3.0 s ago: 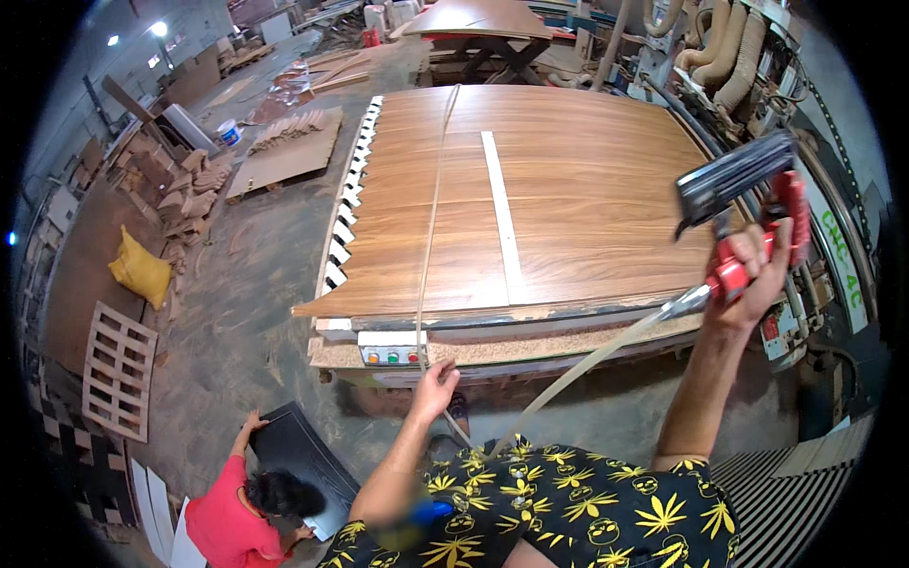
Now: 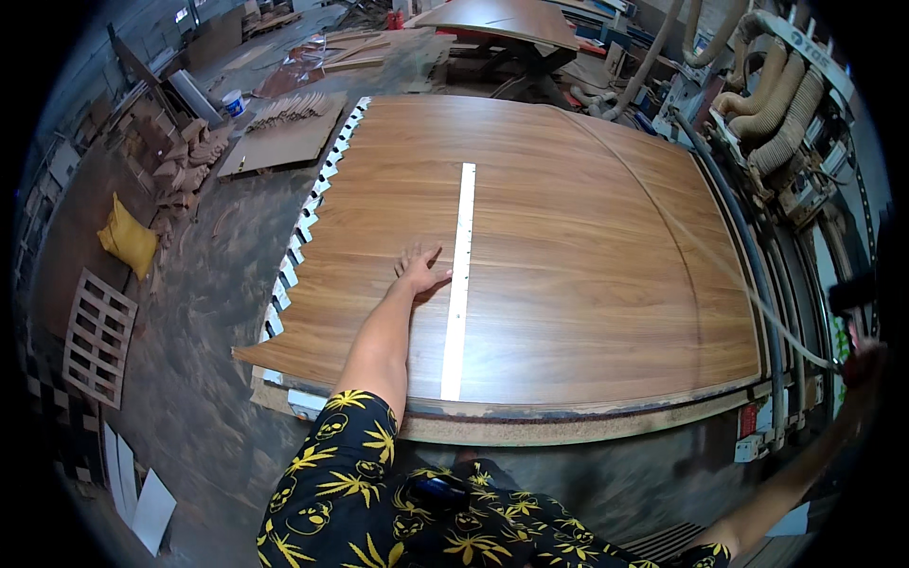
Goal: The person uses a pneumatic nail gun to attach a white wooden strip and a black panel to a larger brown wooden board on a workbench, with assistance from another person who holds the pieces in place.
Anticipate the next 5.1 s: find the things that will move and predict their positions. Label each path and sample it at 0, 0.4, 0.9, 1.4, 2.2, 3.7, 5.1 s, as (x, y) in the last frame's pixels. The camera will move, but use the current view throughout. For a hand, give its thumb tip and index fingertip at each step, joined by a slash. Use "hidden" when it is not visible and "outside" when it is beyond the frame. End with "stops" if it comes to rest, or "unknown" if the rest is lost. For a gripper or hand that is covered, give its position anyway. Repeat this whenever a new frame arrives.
red pneumatic nail gun: (856, 315) (640, 207) (512, 230) (516, 239) (515, 238) (506, 238) (504, 239)
beige air hose: (696, 244) (601, 152) (613, 194) (588, 214) stops

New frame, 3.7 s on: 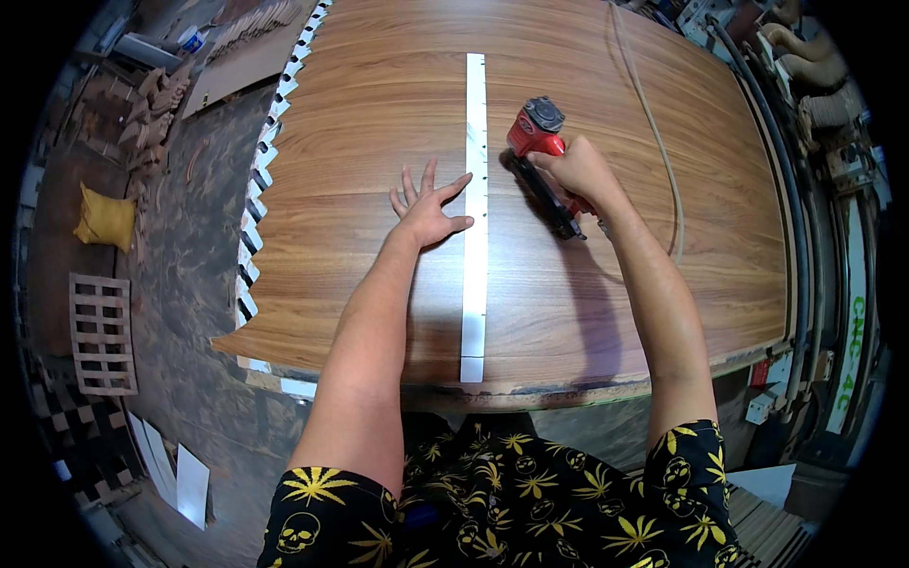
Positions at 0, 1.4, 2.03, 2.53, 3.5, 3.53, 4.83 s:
beige air hose: (660, 145) (658, 143) (657, 146) (656, 140) (647, 129) stops

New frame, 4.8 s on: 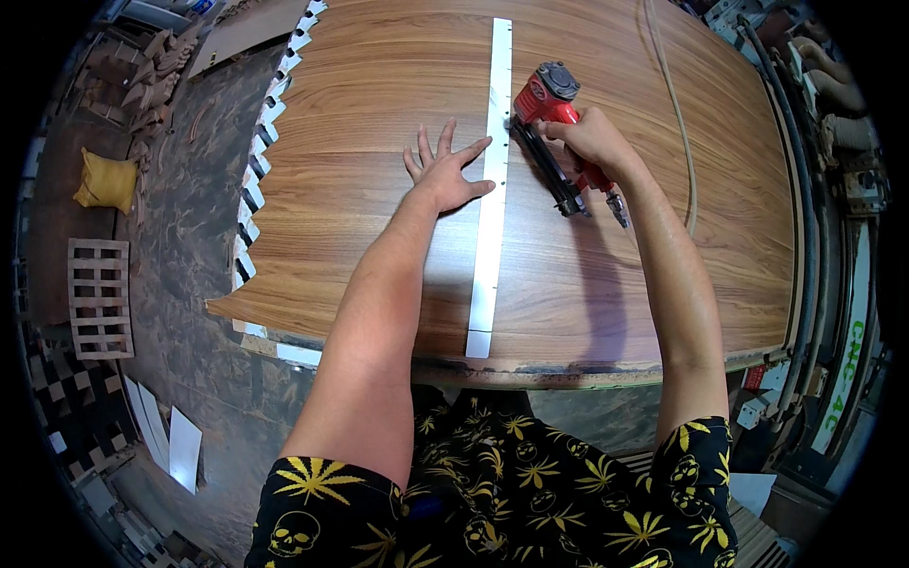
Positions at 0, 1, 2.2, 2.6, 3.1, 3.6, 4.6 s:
red pneumatic nail gun: (551, 126) (552, 127) (547, 95) (547, 95) (548, 95) (554, 72) (544, 68)
beige air hose: (680, 119) (680, 119) (675, 108) (674, 109) (676, 111) (674, 100) (671, 90)
right hand: (545, 127)/(562, 146) (547, 128)/(564, 147) (540, 94)/(558, 111) (542, 93)/(557, 110) (542, 94)/(559, 110) (541, 67)/(557, 84) (538, 64)/(551, 77)

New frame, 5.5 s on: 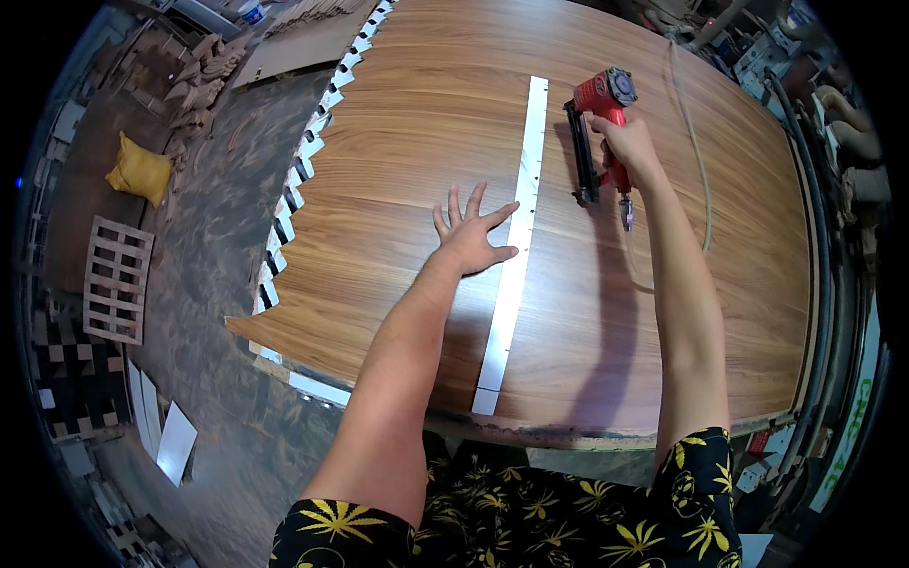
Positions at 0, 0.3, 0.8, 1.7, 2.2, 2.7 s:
red pneumatic nail gun: (601, 126) (646, 150) (744, 230) (800, 387) (780, 412) (735, 404)
beige air hose: (697, 156) (701, 169) (734, 129) (743, 267) (782, 343) (750, 299)
right hand: (592, 118)/(603, 140) (636, 143)/(645, 170) (730, 229)/(727, 240) (806, 395)/(809, 361) (799, 423)/(790, 398) (757, 416)/(743, 389)

